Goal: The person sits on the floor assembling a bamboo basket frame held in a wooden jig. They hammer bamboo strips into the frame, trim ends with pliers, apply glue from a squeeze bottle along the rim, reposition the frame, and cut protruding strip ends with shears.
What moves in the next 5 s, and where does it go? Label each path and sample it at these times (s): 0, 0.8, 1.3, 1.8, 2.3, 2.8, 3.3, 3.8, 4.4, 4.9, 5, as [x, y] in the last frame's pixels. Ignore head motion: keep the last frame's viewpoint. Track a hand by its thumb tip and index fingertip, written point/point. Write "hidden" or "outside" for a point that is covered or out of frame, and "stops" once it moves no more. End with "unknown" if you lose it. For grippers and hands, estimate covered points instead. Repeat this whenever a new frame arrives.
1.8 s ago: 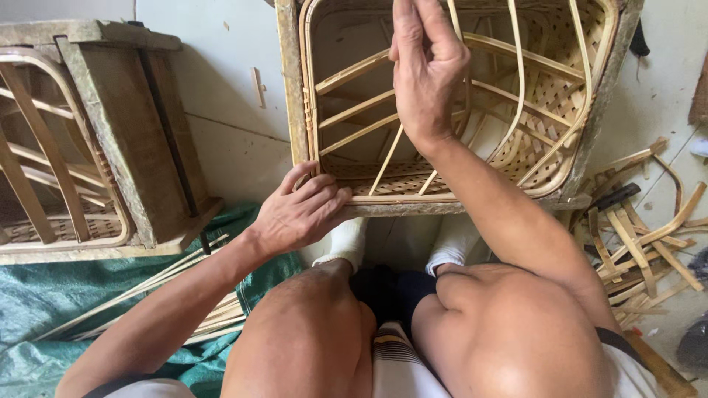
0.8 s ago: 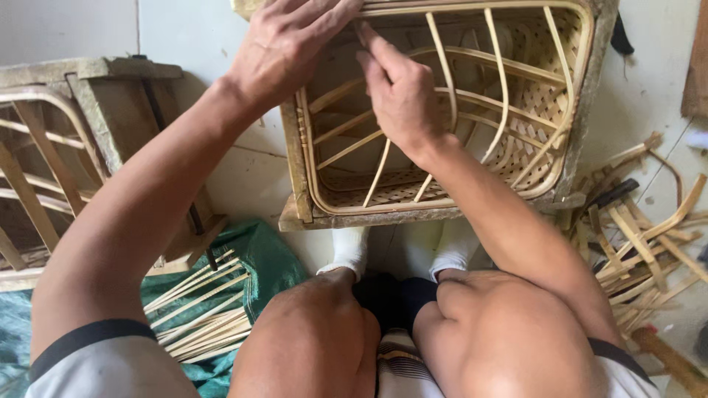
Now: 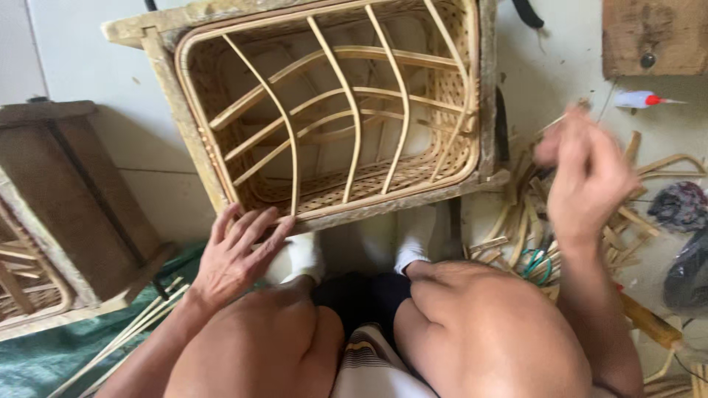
woven bamboo basket in wooden jig: [332, 111] [336, 103] [345, 94] [354, 85] [353, 64] [309, 50] [324, 7] outside outside stops
dark-handled hammer: hidden [531, 220] [436, 213] [336, 221] [233, 168] outside outside [493, 28] outside outside outside
left hand: [279, 246]/[291, 218] [302, 270]/[305, 218] [270, 239]/[296, 208] [275, 232]/[254, 210] [264, 207]/[279, 215] [216, 134]/[215, 157] outside outside [173, 22]/outside [176, 22]/outside [178, 23]/outside
right hand: [570, 138]/[562, 130] [508, 297]/[512, 273] [453, 225]/[443, 193] [360, 232]/[338, 200] [252, 187]/[229, 152] outside outside [473, 32]/[464, 37] outside outside outside

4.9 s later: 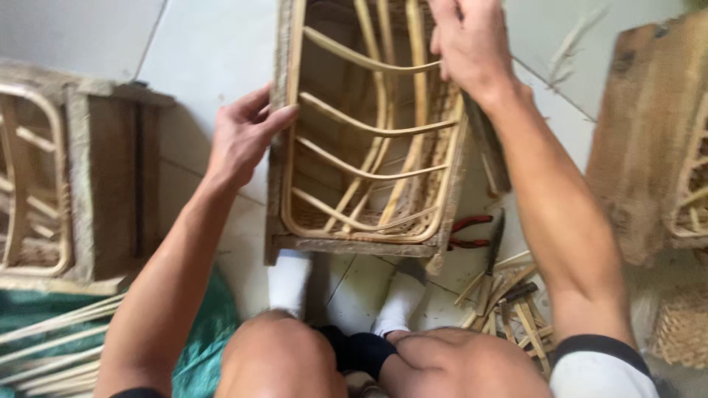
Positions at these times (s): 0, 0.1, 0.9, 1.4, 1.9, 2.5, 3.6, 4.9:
woven bamboo basket in wooden jig: [374, 116] [372, 117] [378, 135] [368, 151] [366, 147] [363, 131] [372, 146] [366, 149]
dark-handled hammer: [485, 138] [468, 146] [308, 195] [431, 288] [482, 268] [511, 176] [473, 195] [498, 200]
left hand: [291, 110]/[285, 81] [292, 111]/[284, 80] [286, 221]/[274, 186] [298, 253]/[326, 235] [295, 254]/[324, 240] [301, 253]/[307, 227] [281, 224]/[269, 194] [280, 235]/[279, 217]
right hand: outside/[429, 23] [410, 3]/[402, 14] [319, 199]/[313, 160] [433, 297]/[433, 272] [459, 278]/[466, 255] [485, 174]/[476, 159] [467, 196]/[471, 186] [452, 251]/[462, 231]

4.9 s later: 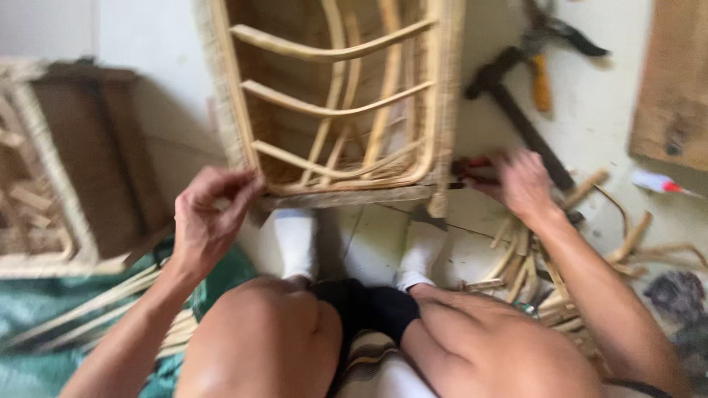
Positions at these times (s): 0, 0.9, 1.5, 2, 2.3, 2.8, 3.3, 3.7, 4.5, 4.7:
woven bamboo basket in wooden jig: [337, 77] [363, 51] [358, 46] [361, 39] [359, 47] [333, 69] [331, 80] [333, 80] [341, 82] [339, 83]
red-handled pliers: [473, 172] [211, 160] [125, 168] [162, 192] [181, 197] [522, 193] [465, 217] [450, 176] [378, 151] [377, 156]
left hand: [256, 191]/[254, 172] [267, 165]/[250, 132] [272, 175]/[248, 130] [274, 169]/[250, 127] [250, 159]/[253, 133] [298, 211]/[292, 187] [286, 213]/[315, 192] [287, 216]/[321, 191] [294, 211]/[325, 186] [294, 212]/[325, 185]
right hand: [474, 188]/[484, 164] [390, 159]/[382, 139] [338, 156]/[337, 143] [355, 172]/[346, 152] [382, 188]/[356, 155] [542, 211]/[563, 203] [478, 237]/[488, 231] [502, 216]/[487, 176] [470, 171]/[467, 162] [472, 173]/[470, 164]

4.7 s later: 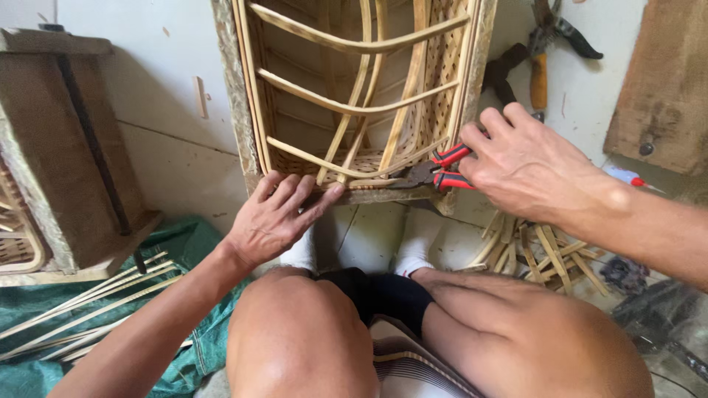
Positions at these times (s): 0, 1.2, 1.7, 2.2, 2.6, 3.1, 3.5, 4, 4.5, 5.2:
woven bamboo basket in wooden jig: [356, 77] [352, 35] [349, 31] [360, 32] [356, 41] [306, 29] [306, 29] [306, 29] [306, 29] [371, 25]
red-handled pliers: [436, 171] [564, 71] outside [575, 8] outside outside [507, 96] [499, 110] stops
glue squeeze bottle with red cap: [625, 177] [625, 177] [625, 177] [625, 177] [625, 177] [625, 177] [625, 177] [625, 177] [626, 186] outside
left hand: [303, 209]/[340, 184] [279, 174]/[254, 145] [261, 151]/[236, 116] [256, 126]/[241, 100] [253, 116]/[236, 92] outside/[631, 316] [579, 385]/[546, 338] [543, 380]/[527, 365] [484, 101]/[488, 87] outside
right hand: [489, 175]/[486, 166] [553, 117]/[561, 114] outside [558, 43]/[556, 54] outside outside [503, 102]/[524, 112] [627, 172]/[623, 179] [650, 174]/[658, 176] outside

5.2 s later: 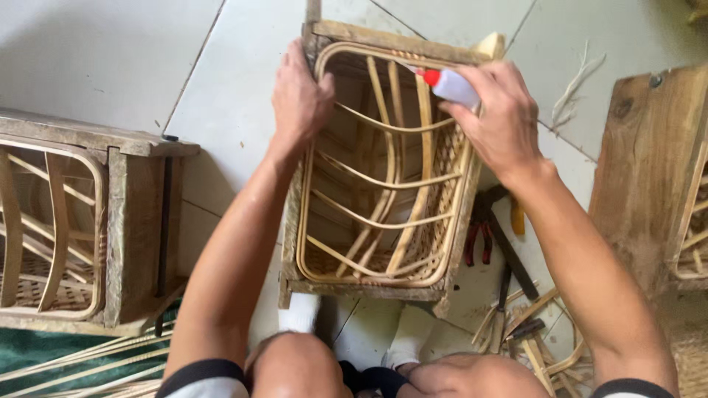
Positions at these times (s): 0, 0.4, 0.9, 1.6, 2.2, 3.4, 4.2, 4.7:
woven bamboo basket in wooden jig: [387, 166] [396, 163] [396, 162] [390, 166] [381, 172] [374, 175] [364, 170] [371, 171]
glue squeeze bottle with red cap: [451, 86] [424, 52] [418, 52] [446, 68] [473, 79] [512, 84] [480, 170] [476, 205]
left hand: [326, 74]/[299, 39] [333, 78]/[303, 39] [335, 79]/[303, 37] [331, 80]/[302, 40] [323, 81]/[303, 47] [317, 84]/[299, 49] [306, 83]/[296, 51] [310, 80]/[295, 53]
right hand: [445, 106]/[460, 71] [428, 71]/[432, 44] [428, 69]/[430, 45] [455, 85]/[461, 61] [480, 98]/[487, 74] [518, 98]/[526, 81] [486, 171]/[476, 179] [479, 203]/[470, 208]

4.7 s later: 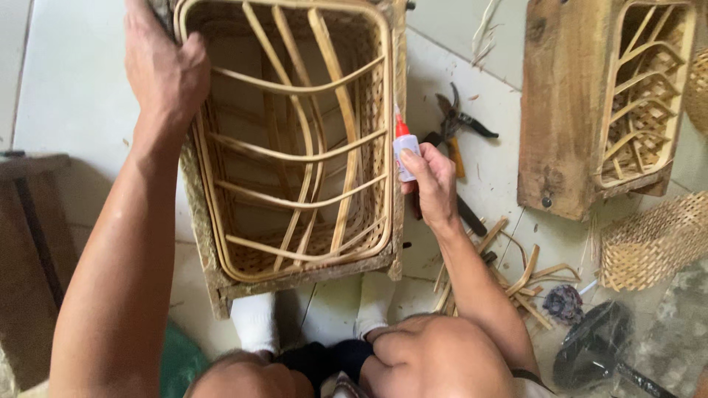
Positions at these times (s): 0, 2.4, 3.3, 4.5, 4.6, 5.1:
woven bamboo basket in wooden jig: [297, 138] [299, 179] [303, 179] [308, 161] stops
glue squeeze bottle with red cap: [406, 153] [418, 279] [399, 268] [340, 271] [335, 269] [312, 275]
left hand: [186, 40]/[153, 6] [213, 162]/[189, 114] [250, 279]/[206, 227] [250, 282]/[204, 224] [250, 280]/[204, 223] [240, 277]/[208, 223]
right hand: [406, 150]/[400, 157] [411, 294]/[422, 266] [407, 279]/[403, 254] [355, 286]/[343, 257] [353, 286]/[338, 258] [326, 287]/[314, 263]

